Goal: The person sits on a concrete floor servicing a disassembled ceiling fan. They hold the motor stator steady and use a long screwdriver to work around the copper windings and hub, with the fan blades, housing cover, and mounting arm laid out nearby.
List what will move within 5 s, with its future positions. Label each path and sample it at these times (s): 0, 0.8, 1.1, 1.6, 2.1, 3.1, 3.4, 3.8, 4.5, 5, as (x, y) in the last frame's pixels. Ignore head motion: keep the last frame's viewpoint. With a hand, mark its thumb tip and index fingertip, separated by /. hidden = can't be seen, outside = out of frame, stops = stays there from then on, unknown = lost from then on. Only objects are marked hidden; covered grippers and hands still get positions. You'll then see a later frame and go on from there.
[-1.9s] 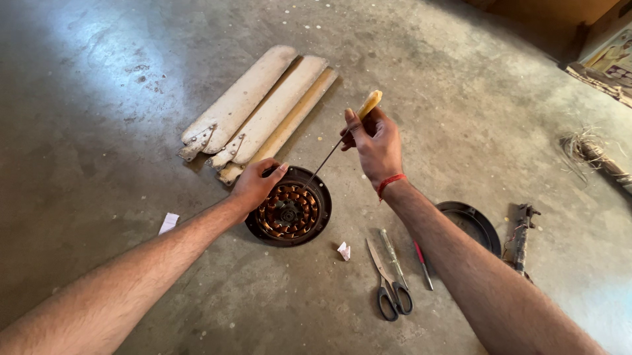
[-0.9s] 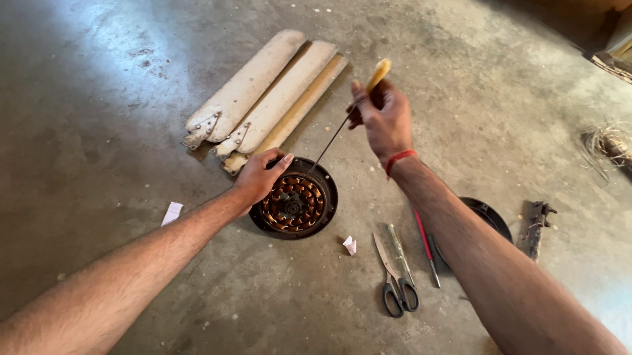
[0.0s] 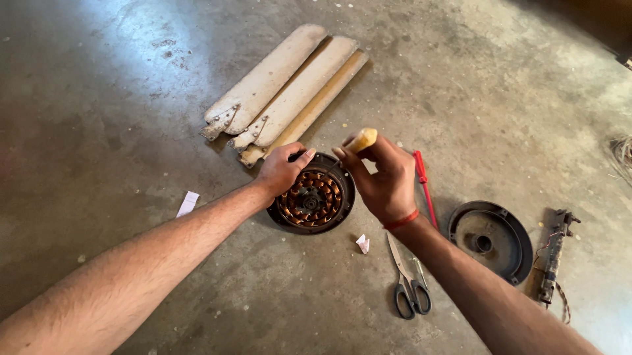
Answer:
long yellow-handled screwdriver: (348, 150) (355, 118) (367, 123) (386, 160) (380, 145) (304, 94) (304, 92) (295, 95) (305, 82) (343, 111)
fan motor stator with copper windings: (311, 194) (311, 195) (311, 194) (302, 194) (304, 194) (327, 180) stops
left hand: (312, 152)/(312, 161) (315, 152)/(312, 159) (313, 153)/(311, 162) (309, 156)/(299, 160) (307, 154)/(295, 165) (295, 173)/(296, 178) (306, 147)/(307, 151) (307, 146)/(310, 151) stops
right hand: (340, 149)/(347, 144) (352, 91)/(353, 100) (370, 107)/(372, 110) (400, 145)/(398, 145) (395, 122)/(393, 127) (287, 74)/(295, 68) (284, 74)/(290, 73) (274, 75)/(279, 74) (289, 61)/(292, 62) (337, 103)/(337, 95)

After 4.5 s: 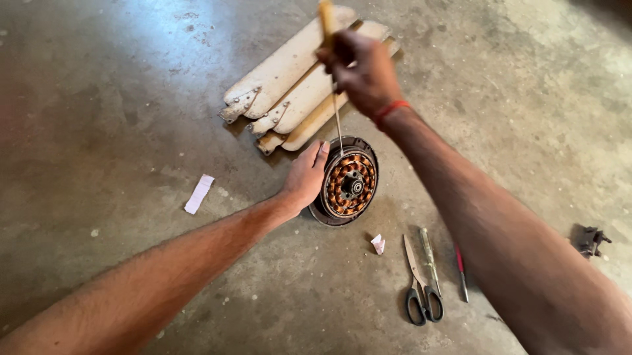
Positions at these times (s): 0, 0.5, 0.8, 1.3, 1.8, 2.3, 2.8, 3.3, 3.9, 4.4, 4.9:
long yellow-handled screwdriver: (333, 79) (373, 115) (371, 117) (356, 119) (325, 112) (407, 98) (398, 100) (370, 90) (413, 89) (410, 152) (422, 170)
right hand: (318, 55)/(321, 55) (367, 107)/(368, 97) (367, 114)/(367, 104) (347, 110)/(353, 105) (311, 97)/(319, 96) (408, 74)/(408, 82) (401, 76)/(401, 83) (368, 65)/(366, 69) (414, 71)/(415, 76) (421, 137)/(439, 133) (442, 159)/(452, 161)

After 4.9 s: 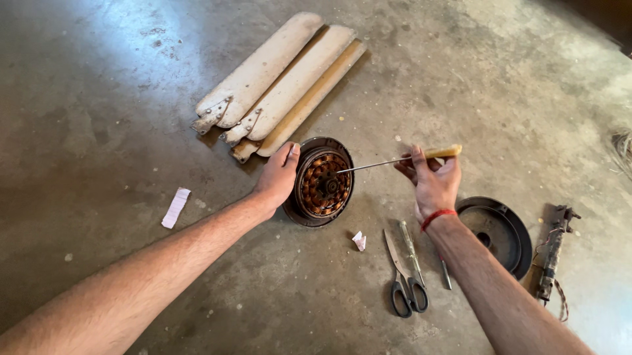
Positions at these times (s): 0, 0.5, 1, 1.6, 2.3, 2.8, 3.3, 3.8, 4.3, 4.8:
long yellow-handled screwdriver: (399, 160) (389, 167) (396, 170) (396, 192) (410, 155) (392, 131) (377, 123) (374, 122) (402, 108) (381, 106)
left hand: (297, 147)/(302, 156) (295, 147)/(301, 160) (295, 146)/(300, 159) (287, 148)/(295, 159) (283, 149)/(287, 152) (287, 148)/(293, 148) stops
right hand: (417, 148)/(426, 148) (413, 155)/(419, 156) (420, 159)/(422, 161) (415, 185)/(422, 188) (428, 150)/(438, 148) (405, 115)/(411, 116) (387, 103)/(390, 104) (384, 100)/(387, 102) (413, 87)/(421, 86) (390, 82)/(396, 85)

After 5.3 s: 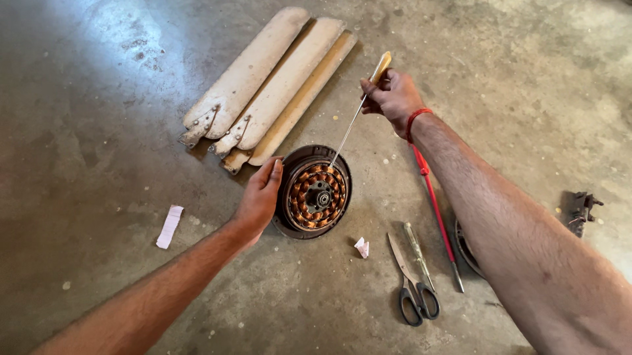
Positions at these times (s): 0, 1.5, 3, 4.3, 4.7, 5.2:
long yellow-handled screwdriver: (359, 109) (318, 88) (382, 85) (384, 138) (386, 128) (397, 159)
fan motor stator with copper windings: (312, 192) (312, 192) (310, 194) (305, 198) stops
left hand: (278, 165)/(289, 162) (276, 166)/(289, 163) (274, 166)/(286, 164) (277, 161)/(284, 167) (272, 165)/(276, 163) (261, 175)/(275, 185)
right hand: (363, 81)/(368, 84) (310, 66)/(316, 57) (391, 62)/(397, 62) (399, 116)/(400, 120) (404, 104)/(405, 109) (419, 139)/(420, 143)

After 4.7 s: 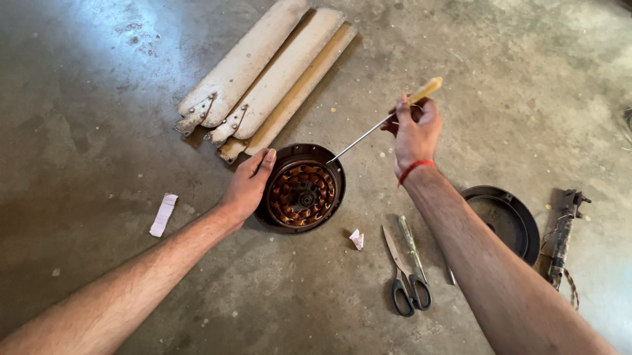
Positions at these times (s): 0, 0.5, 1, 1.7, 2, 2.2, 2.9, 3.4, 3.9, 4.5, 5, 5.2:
long yellow-handled screwdriver: (384, 120) (394, 152) (379, 130) (368, 110) (356, 108) (353, 103) (363, 79) (361, 112) (350, 106) (340, 102) (341, 99) (341, 96)
left hand: (272, 153)/(275, 153) (260, 163)/(273, 174) (258, 181)/(268, 175) (283, 146)/(288, 153) (280, 147)/(288, 156) (282, 146)/(288, 152) (278, 149)/(285, 157) (281, 148)/(285, 152) (281, 148)/(283, 149) (280, 148)/(286, 155) (281, 148)/(284, 150) (280, 147)/(283, 162)
right hand: (403, 97)/(403, 102) (416, 132)/(417, 137) (394, 110)/(395, 115) (376, 85)/(380, 89) (362, 78)/(365, 83) (356, 73)/(360, 78) (364, 55)/(369, 59) (359, 95)/(368, 94) (349, 85)/(357, 82) (336, 73)/(342, 77) (337, 75)/(347, 78) (334, 83)/(342, 79)

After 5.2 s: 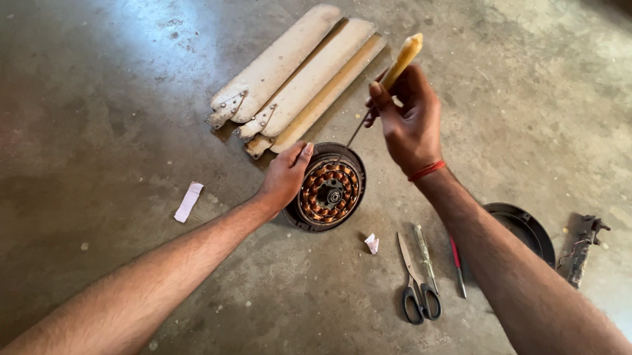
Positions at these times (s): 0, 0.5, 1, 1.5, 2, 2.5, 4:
long yellow-handled screwdriver: (376, 103) (342, 105) (335, 104) (399, 110) (401, 117) (376, 103) (373, 81)
left hand: (310, 146)/(309, 160) (308, 148)/(313, 154) (309, 147)/(314, 158) (302, 150)/(305, 154) (291, 163)/(304, 170) (293, 160)/(303, 161) (302, 148)/(302, 158)
right hand: (372, 89)/(379, 87) (334, 87)/(341, 84) (327, 88)/(334, 89) (400, 92)/(405, 94) (405, 98)/(409, 103) (378, 80)/(380, 82) (373, 64)/(377, 67)

